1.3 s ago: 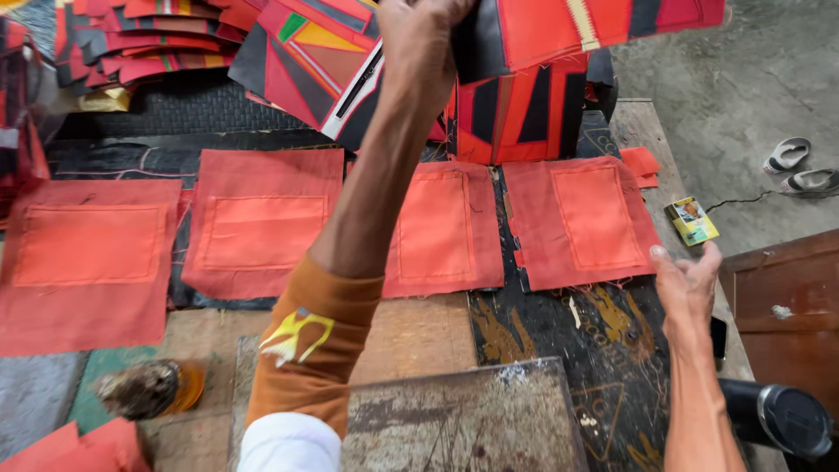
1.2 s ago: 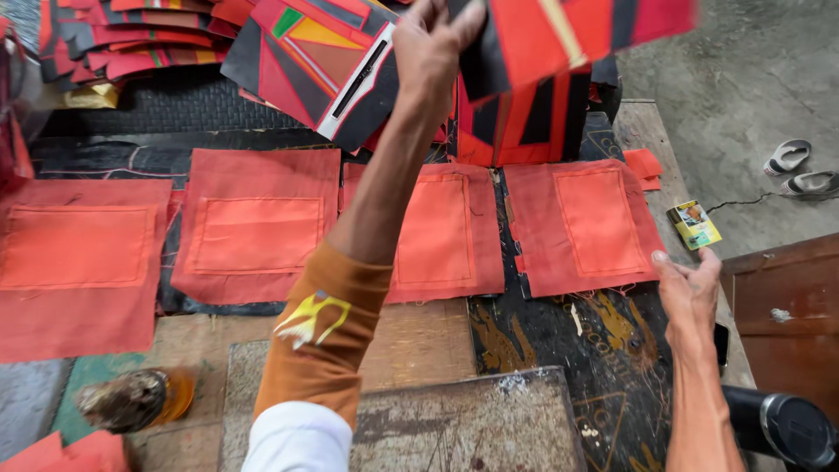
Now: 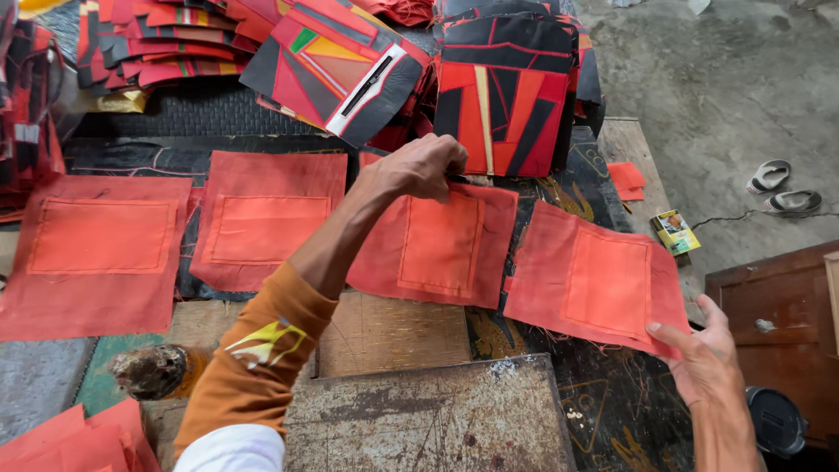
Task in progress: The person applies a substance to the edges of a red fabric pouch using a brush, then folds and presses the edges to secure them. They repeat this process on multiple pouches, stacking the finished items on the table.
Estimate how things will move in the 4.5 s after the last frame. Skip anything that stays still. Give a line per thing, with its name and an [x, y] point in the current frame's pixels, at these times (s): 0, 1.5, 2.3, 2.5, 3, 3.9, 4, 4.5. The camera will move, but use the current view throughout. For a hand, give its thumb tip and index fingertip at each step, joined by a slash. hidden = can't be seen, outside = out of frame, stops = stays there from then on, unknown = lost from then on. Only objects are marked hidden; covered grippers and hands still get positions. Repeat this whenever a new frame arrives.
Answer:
red fabric lining with black zipper: [596, 282] outside outside outside outside outside outside outside
red fabric lining with stitched pocket on black backing: [437, 243] [378, 291] stops
left hand: [447, 194]/[459, 170] outside/[274, 438] outside outside outside outside outside outside
right hand: [654, 327]/[697, 292] outside outside/[471, 406] outside/[440, 397] outside/[400, 445] [411, 429]/[429, 357] [409, 420]/[423, 351] [417, 428]/[428, 361]

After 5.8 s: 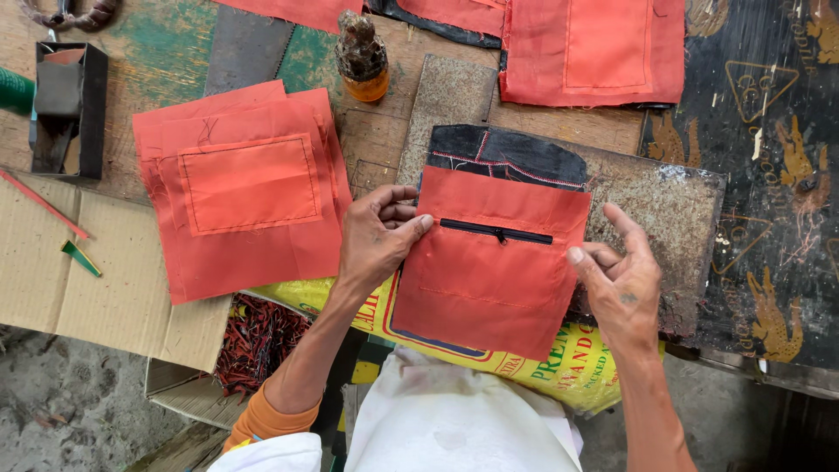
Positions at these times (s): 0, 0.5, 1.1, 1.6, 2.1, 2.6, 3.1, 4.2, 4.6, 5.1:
red fabric lining with black zipper: [489, 262] [490, 264] [491, 276] [487, 268] [493, 258] [497, 221] [494, 221] [497, 217] [497, 213] [498, 208]
left hand: [429, 218]/[418, 191] [431, 216]/[417, 188] [426, 233]/[414, 202] [429, 222]/[414, 191] [431, 209]/[416, 178] [440, 162]/[425, 134] [438, 160]/[422, 133] [440, 161]/[423, 128] [443, 158]/[424, 119] [442, 154]/[424, 114]
right hand: [570, 251]/[608, 206] [560, 250]/[607, 203] [559, 267]/[602, 213] [555, 259]/[600, 210] [563, 245]/[608, 195] [568, 197]/[616, 150] [572, 195]/[615, 151] [569, 191]/[611, 145] [569, 188]/[616, 137] [568, 183]/[613, 135]

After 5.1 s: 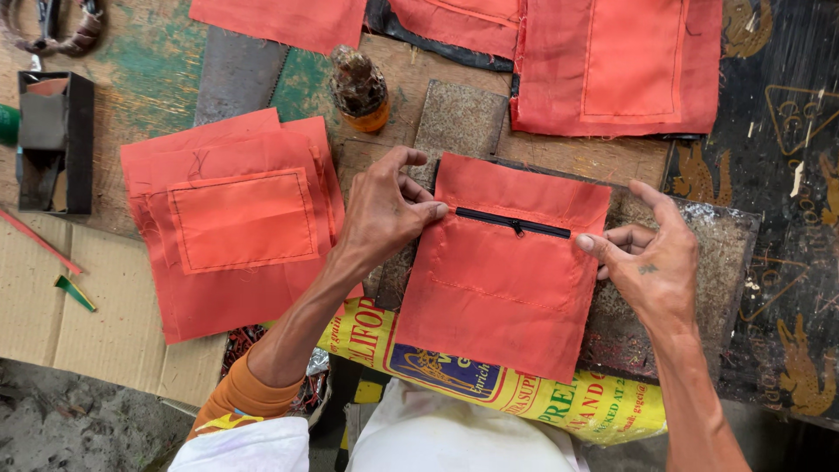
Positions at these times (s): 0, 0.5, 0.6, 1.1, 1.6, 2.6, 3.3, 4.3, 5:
left hand: [442, 208]/[423, 161] [439, 206]/[420, 169] [439, 206]/[420, 171] [440, 201]/[416, 173] [439, 199]/[415, 173] [441, 202]/[413, 173] [415, 202]/[411, 178] [458, 184]/[455, 148] [474, 178]/[464, 162]
right hand: [580, 238]/[633, 184] [584, 236]/[634, 184] [586, 236]/[635, 185] [585, 232]/[637, 179] [584, 231]/[634, 179] [581, 232]/[618, 192] [633, 246]/[667, 216] [529, 274]/[514, 219] [507, 256]/[506, 195]

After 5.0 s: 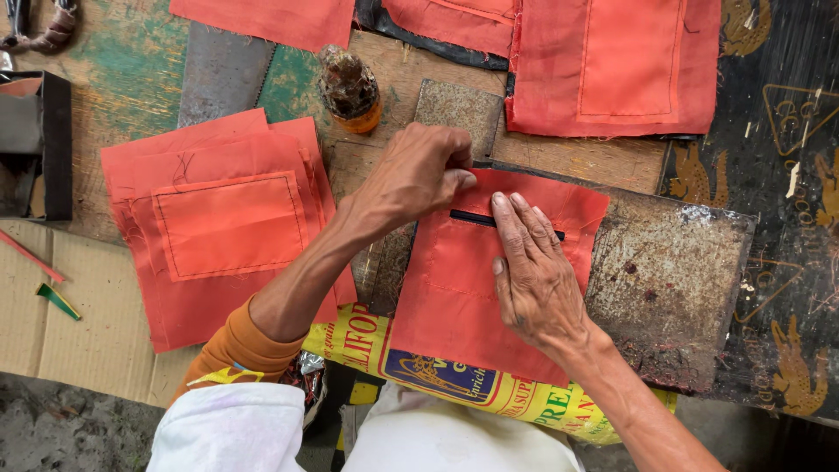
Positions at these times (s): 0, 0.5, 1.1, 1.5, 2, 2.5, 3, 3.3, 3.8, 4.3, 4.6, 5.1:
red fabric lining with black zipper: [496, 271] [495, 269] [497, 266] [495, 258] [492, 251] [489, 254] [483, 246] [482, 247] [483, 245] [486, 244] [494, 259] [495, 288]
left hand: [469, 182]/[458, 166] [467, 174]/[467, 150] [461, 168]/[458, 140] [455, 160]/[452, 136] [453, 167]/[449, 142] [444, 153]/[435, 137] [440, 144]/[431, 123] [440, 146]/[432, 122] [436, 144]/[439, 126] [404, 93]/[397, 75] [461, 163]/[458, 143] [486, 249]/[489, 199]
right hand: [502, 262]/[502, 202] [501, 250]/[504, 187] [492, 241]/[484, 186] [484, 246]/[461, 196] [482, 241]/[459, 196] [466, 237]/[450, 183] [447, 244]/[439, 175] [444, 242]/[435, 174] [446, 242]/[435, 180] [424, 223]/[416, 156] [588, 79]/[599, 17] [581, 223]/[618, 167]

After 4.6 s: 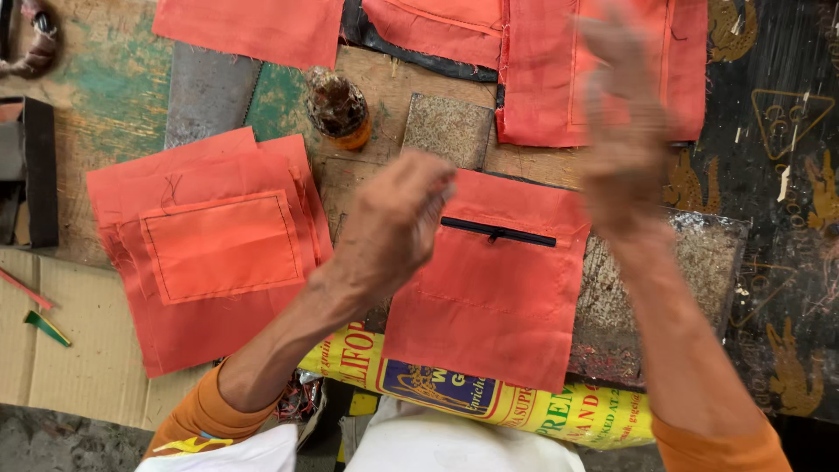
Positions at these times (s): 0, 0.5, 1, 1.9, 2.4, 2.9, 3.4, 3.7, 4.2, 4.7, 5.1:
red fabric lining with black zipper: [489, 278] [491, 306] [501, 300] [505, 296] [503, 298] [504, 299] [502, 299] [499, 295] [507, 306] [495, 308] [495, 312]
left hand: [452, 181]/[449, 162] [481, 263]/[482, 213] [534, 315]/[520, 238] [575, 328]/[558, 238] [579, 333]/[569, 241] [593, 331]/[579, 237] [601, 326]/[573, 224] [599, 326]/[573, 227] [592, 283]/[549, 190] [506, 290]/[482, 205] [442, 279]/[402, 214]
right hand: [577, 99]/[586, 35] [575, 236]/[610, 179] [575, 227]/[616, 172] [582, 227]/[618, 167] [588, 229]/[609, 167] [588, 228]/[607, 172] [594, 226]/[606, 176] [635, 206]/[637, 174] [613, 273]/[620, 232] [534, 275]/[545, 209] [619, 290]/[641, 229]

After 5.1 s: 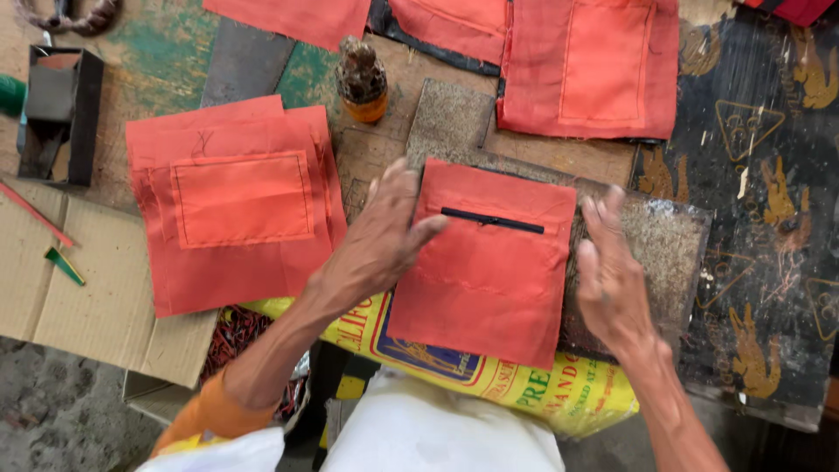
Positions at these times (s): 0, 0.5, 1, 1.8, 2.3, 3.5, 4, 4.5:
red fabric lining with black zipper: [484, 264] [493, 251] [513, 215] [520, 204] [509, 216] stops
black patchwork panel with colored stripes: hidden hidden hidden [483, 267] [522, 325] hidden hidden hidden
left hand: [439, 225]/[407, 174] [464, 175]/[428, 145] [397, 221]/[402, 209] [486, 330]/[496, 294] [488, 292]/[490, 321] [484, 290]/[481, 324] [483, 290]/[482, 323] [474, 289]/[479, 319]
right hand: [593, 245]/[613, 192] [595, 243]/[629, 192] [600, 320]/[624, 279] [594, 290]/[622, 247] [582, 316]/[615, 263] [516, 193]/[555, 130] [486, 244]/[548, 148] [476, 277]/[524, 171]

